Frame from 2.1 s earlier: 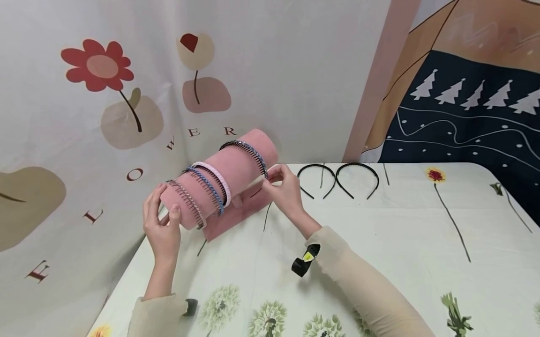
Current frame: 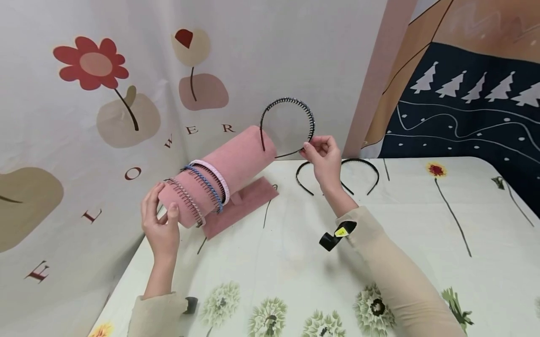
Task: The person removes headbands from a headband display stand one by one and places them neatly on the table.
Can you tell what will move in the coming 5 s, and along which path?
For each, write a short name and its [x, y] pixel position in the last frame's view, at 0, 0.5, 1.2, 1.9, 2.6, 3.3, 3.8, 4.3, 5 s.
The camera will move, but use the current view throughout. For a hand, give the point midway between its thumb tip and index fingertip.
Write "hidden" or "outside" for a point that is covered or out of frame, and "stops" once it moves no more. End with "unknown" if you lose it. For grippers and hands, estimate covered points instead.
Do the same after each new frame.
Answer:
black patterned headband: [288, 125] [298, 131] [317, 141] [338, 149] [359, 153] [373, 154] [380, 156] [386, 159] [390, 163]
right hand: [301, 142] [313, 144] [335, 144] [357, 147] [378, 149] [393, 152] [399, 154] [406, 157] [411, 160]

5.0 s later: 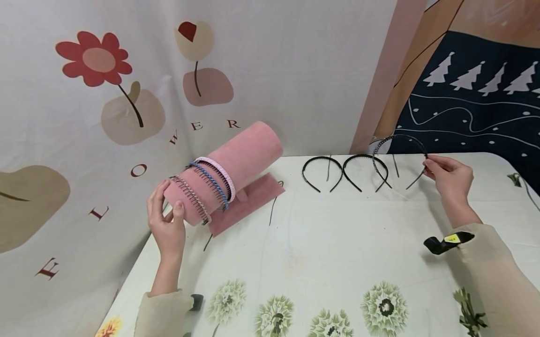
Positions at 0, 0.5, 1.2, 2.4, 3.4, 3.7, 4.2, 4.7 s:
black patterned headband: [400, 159] [403, 160] [407, 162] [412, 167] [414, 171] stops
right hand: [422, 157] [423, 158] [427, 161] [433, 165] [433, 169] stops

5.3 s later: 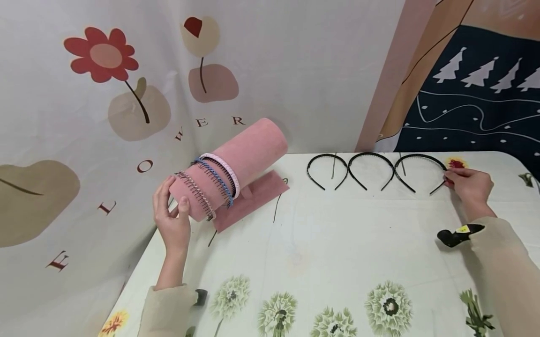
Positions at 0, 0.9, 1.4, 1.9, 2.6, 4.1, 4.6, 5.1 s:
right hand: [443, 170] [441, 170] [446, 172] [445, 172] [439, 173] [421, 178] [410, 178] [395, 176]

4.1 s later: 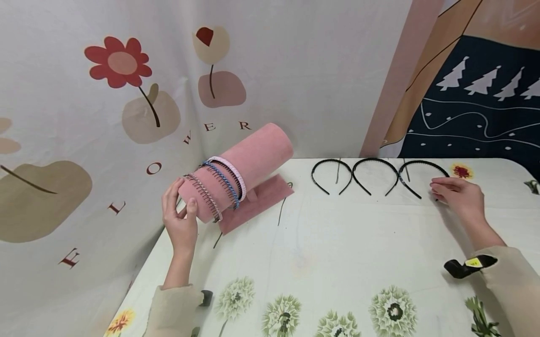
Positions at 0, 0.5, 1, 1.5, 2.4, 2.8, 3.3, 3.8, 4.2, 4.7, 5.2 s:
right hand: [425, 183] [414, 183] [399, 181] [387, 180] [363, 181] [347, 183] [324, 188] [304, 192] [290, 194] [276, 195] [264, 195]

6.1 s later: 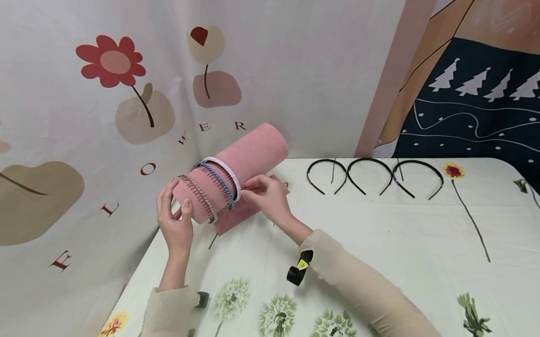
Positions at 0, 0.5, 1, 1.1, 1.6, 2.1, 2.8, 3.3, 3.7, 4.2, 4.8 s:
pale pink toothed headband: [225, 173] [226, 173] [232, 174] [234, 174] [240, 173] [240, 173] [256, 157] [266, 157] [270, 159] [285, 159] [307, 159]
right hand: [235, 190] [234, 191] [243, 192] [246, 192] [256, 188] [255, 190] [274, 170] [286, 161] [291, 161] [306, 157] [327, 152]

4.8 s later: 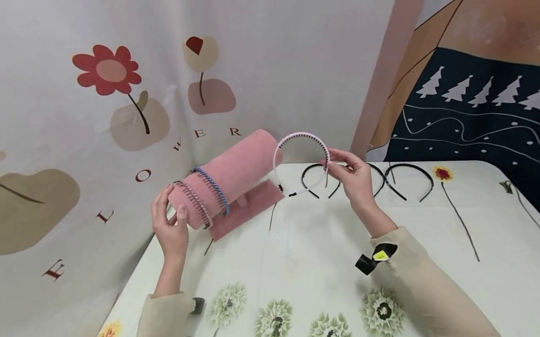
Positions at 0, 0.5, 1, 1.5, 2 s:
pale pink toothed headband: [301, 163] [330, 159] [368, 160] [405, 157] hidden
right hand: [321, 156] [350, 154] [389, 154] [429, 151] unknown

